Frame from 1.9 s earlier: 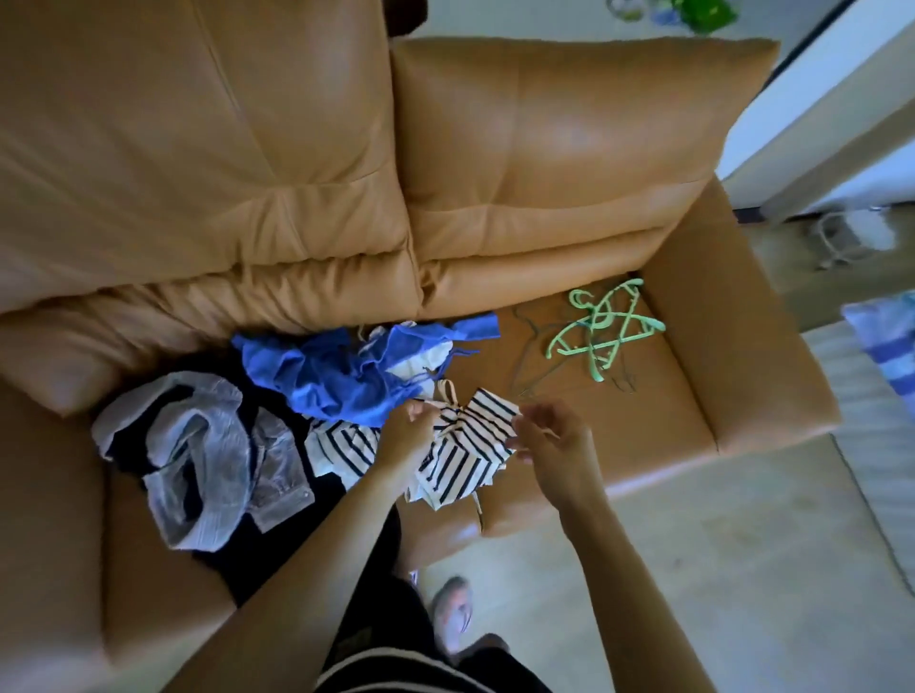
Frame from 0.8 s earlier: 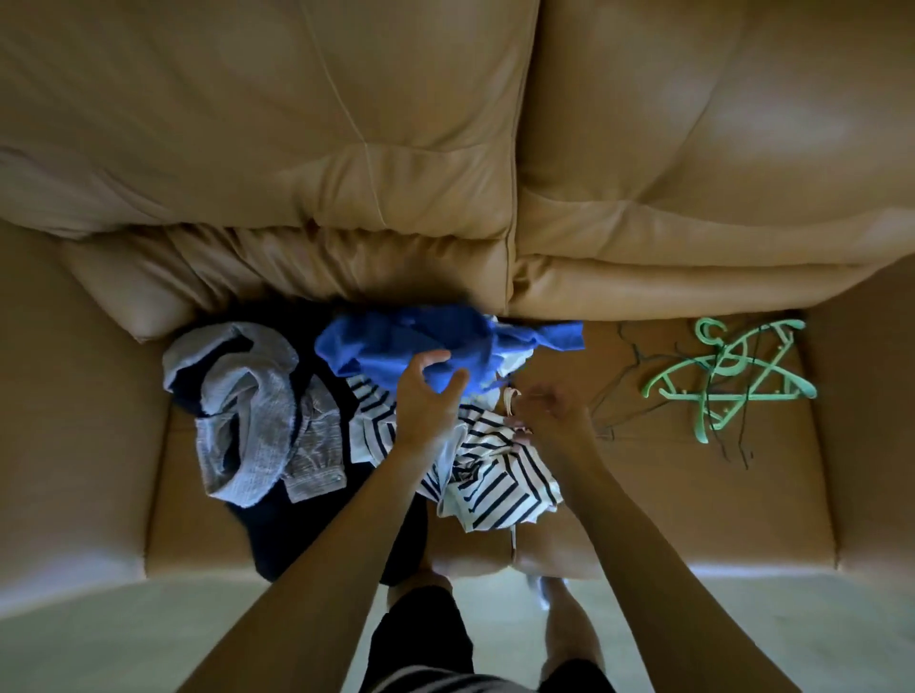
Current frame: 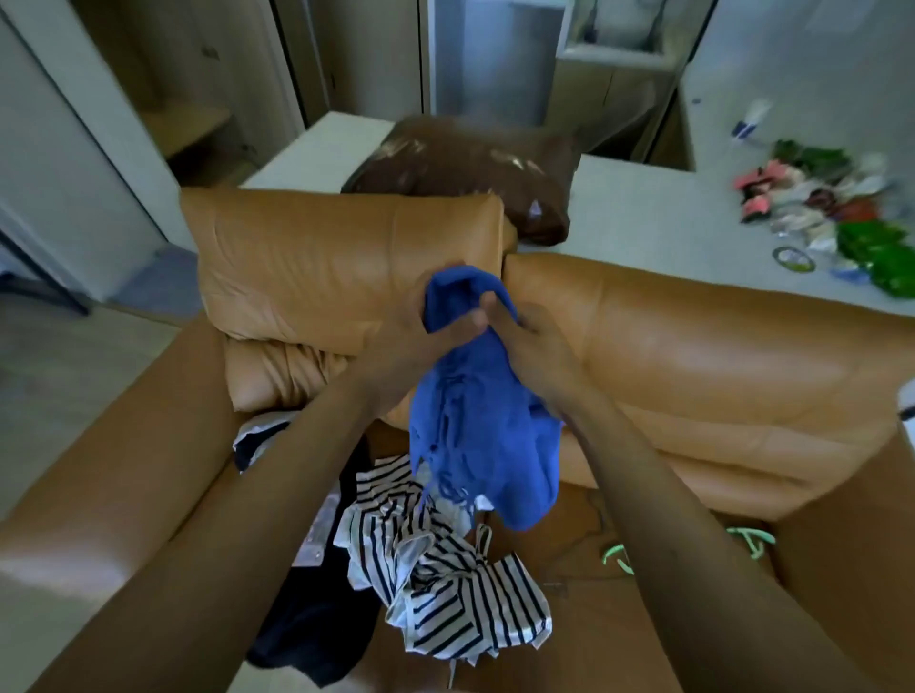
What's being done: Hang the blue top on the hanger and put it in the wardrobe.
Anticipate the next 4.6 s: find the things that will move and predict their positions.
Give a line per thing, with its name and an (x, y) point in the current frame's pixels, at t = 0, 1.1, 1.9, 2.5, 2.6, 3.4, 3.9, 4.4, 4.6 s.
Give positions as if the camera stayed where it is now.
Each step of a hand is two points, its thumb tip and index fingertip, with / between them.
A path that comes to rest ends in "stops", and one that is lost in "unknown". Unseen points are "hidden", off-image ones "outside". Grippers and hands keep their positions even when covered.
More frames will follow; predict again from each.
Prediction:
blue long-sleeved top: (479, 407) (532, 326) (509, 351) (571, 305) (584, 298) (477, 397) (484, 448) (498, 453) (517, 441)
left hand: (482, 306)/(469, 275) (491, 188)/(467, 203) (581, 105)/(584, 123) (533, 253)/(445, 160) (543, 325)/(494, 248) (509, 231)/(532, 258) (507, 358)/(505, 293) (538, 286)/(545, 291) (540, 347)/(536, 304)
right hand: (480, 290)/(488, 347) (650, 207)/(638, 224) (522, 316)/(522, 288) outside/(633, 11) outside (529, 377)/(516, 354) (489, 311)/(500, 322) (596, 377)/(577, 380) (615, 360)/(580, 352)

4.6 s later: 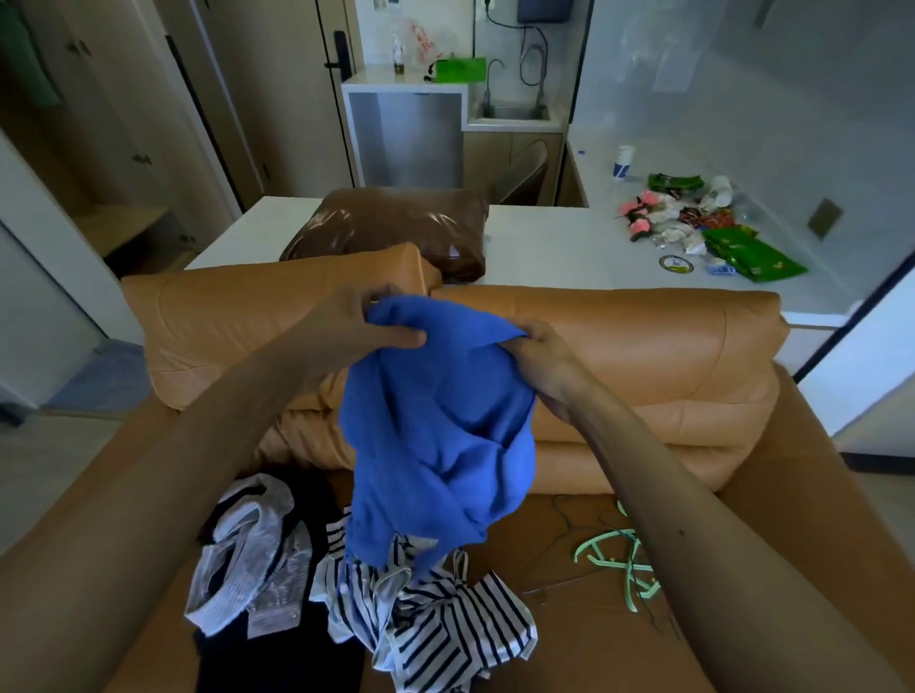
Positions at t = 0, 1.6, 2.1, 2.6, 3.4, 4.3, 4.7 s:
blue long-sleeved top: (436, 421) hidden hidden (541, 511) (446, 420) (388, 412) (376, 408)
teal wire hanger: hidden (656, 541) (664, 524) (675, 500) (611, 383) (495, 297) (484, 285)
right hand: (501, 346)/(475, 345) (604, 587)/(614, 581) unknown

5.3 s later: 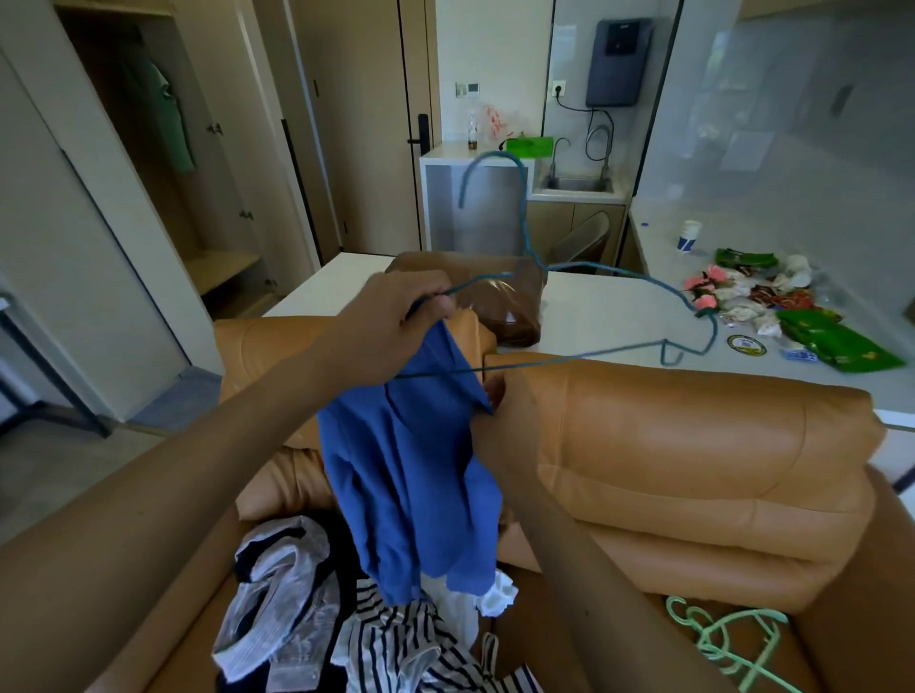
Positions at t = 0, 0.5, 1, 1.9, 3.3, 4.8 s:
blue long-sleeved top: (412, 464) (410, 478) (427, 468) (434, 444) (438, 463) (512, 436)
teal wire hanger: (536, 307) (439, 317) (411, 311) (407, 305) (456, 344) (528, 252)
left hand: (449, 290)/(441, 320) (353, 306)/(353, 329) (319, 305)/(318, 326) (303, 301)/(309, 319) (378, 342)/(381, 352) (407, 234)/(397, 272)
right hand: (480, 407)/(484, 397) (566, 392)/(572, 387) (579, 394)/(570, 375) (612, 368)/(601, 368) (528, 327)/(525, 332) (684, 250)/(717, 294)

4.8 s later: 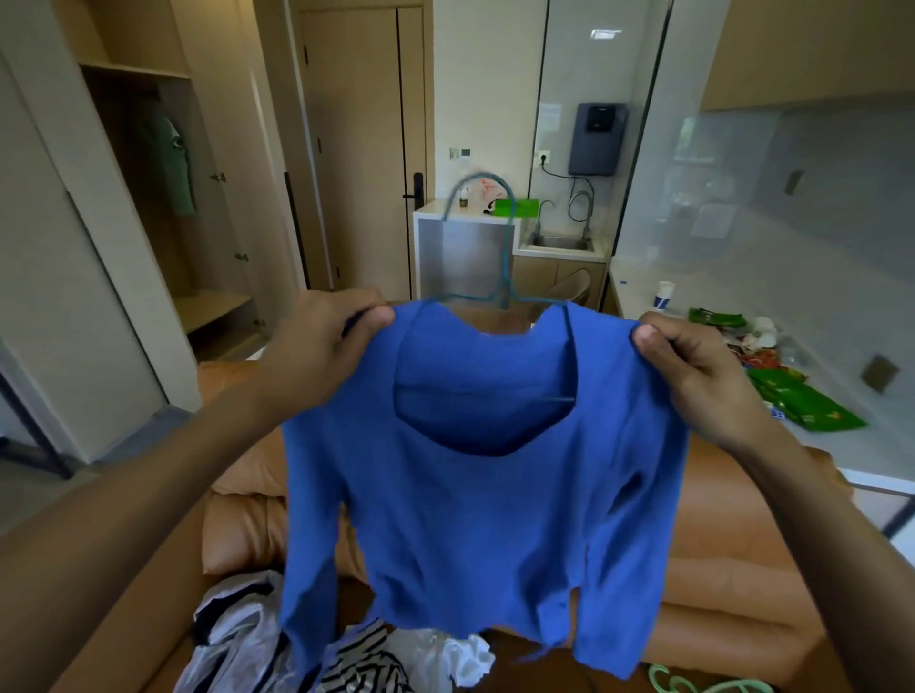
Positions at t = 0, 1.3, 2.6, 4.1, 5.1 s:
blue long-sleeved top: (479, 493) outside outside outside (174, 234)
teal wire hanger: (497, 321) outside outside outside (152, 176)
left hand: (388, 302)/(378, 335) outside unknown
right hand: (635, 325)/(664, 365) (318, 377)/(297, 401) outside outside (164, 194)/(164, 200)

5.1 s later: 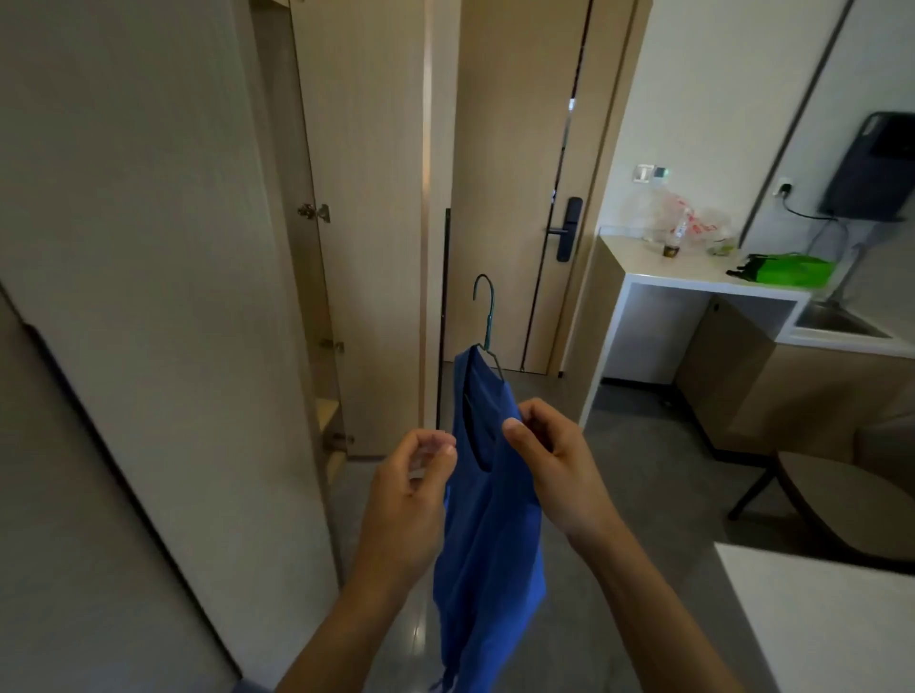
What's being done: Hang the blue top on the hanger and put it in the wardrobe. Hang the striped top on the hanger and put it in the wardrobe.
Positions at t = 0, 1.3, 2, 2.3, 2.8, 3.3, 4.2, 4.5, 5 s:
blue long-sleeved top: (489, 529) (268, 148) (232, 150) (235, 156) (267, 158) hidden hidden hidden hidden
teal wire hanger: (489, 360) (239, 53) (176, 47) (185, 58) (211, 58) hidden hidden hidden hidden
left hand: (451, 445)/(462, 445) (232, 127)/(241, 130) (195, 94)/(201, 99) (206, 105)/(214, 109) (208, 122)/(214, 124) (296, 207)/(280, 218) (701, 580)/(677, 623) outside unknown
right hand: (505, 418)/(511, 445) (242, 64)/(253, 75) (175, 62)/(169, 57) (180, 78)/(184, 84) (202, 113)/(212, 117) (237, 231)/(237, 229) outside unknown

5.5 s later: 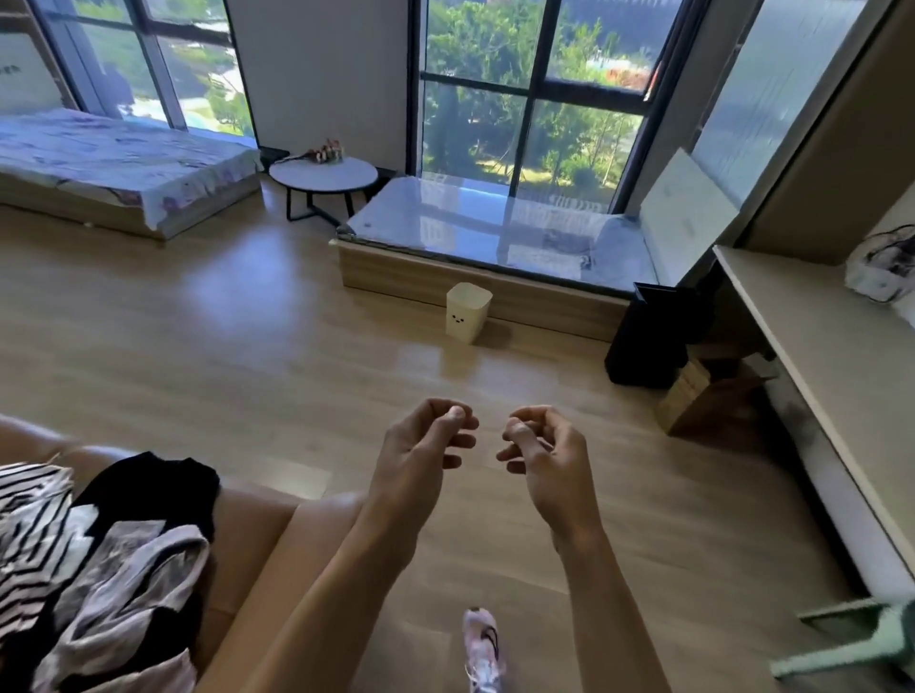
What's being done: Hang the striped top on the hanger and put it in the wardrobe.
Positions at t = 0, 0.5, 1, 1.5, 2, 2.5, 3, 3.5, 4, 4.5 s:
black and white striped top: (31, 536) (31, 536) (31, 536) (31, 536) (31, 536) (31, 536) (6, 536) outside outside outside
left hand: (454, 411)/(472, 419) (409, 253)/(421, 256) (278, 189)/(287, 188) (130, 206)/(138, 205) outside/(7, 255) outside outside/(12, 524) outside outside outside
right hand: (514, 422)/(510, 421) (452, 254)/(451, 256) (316, 198)/(314, 199) (148, 214)/(145, 214) outside outside outside outside outside outside

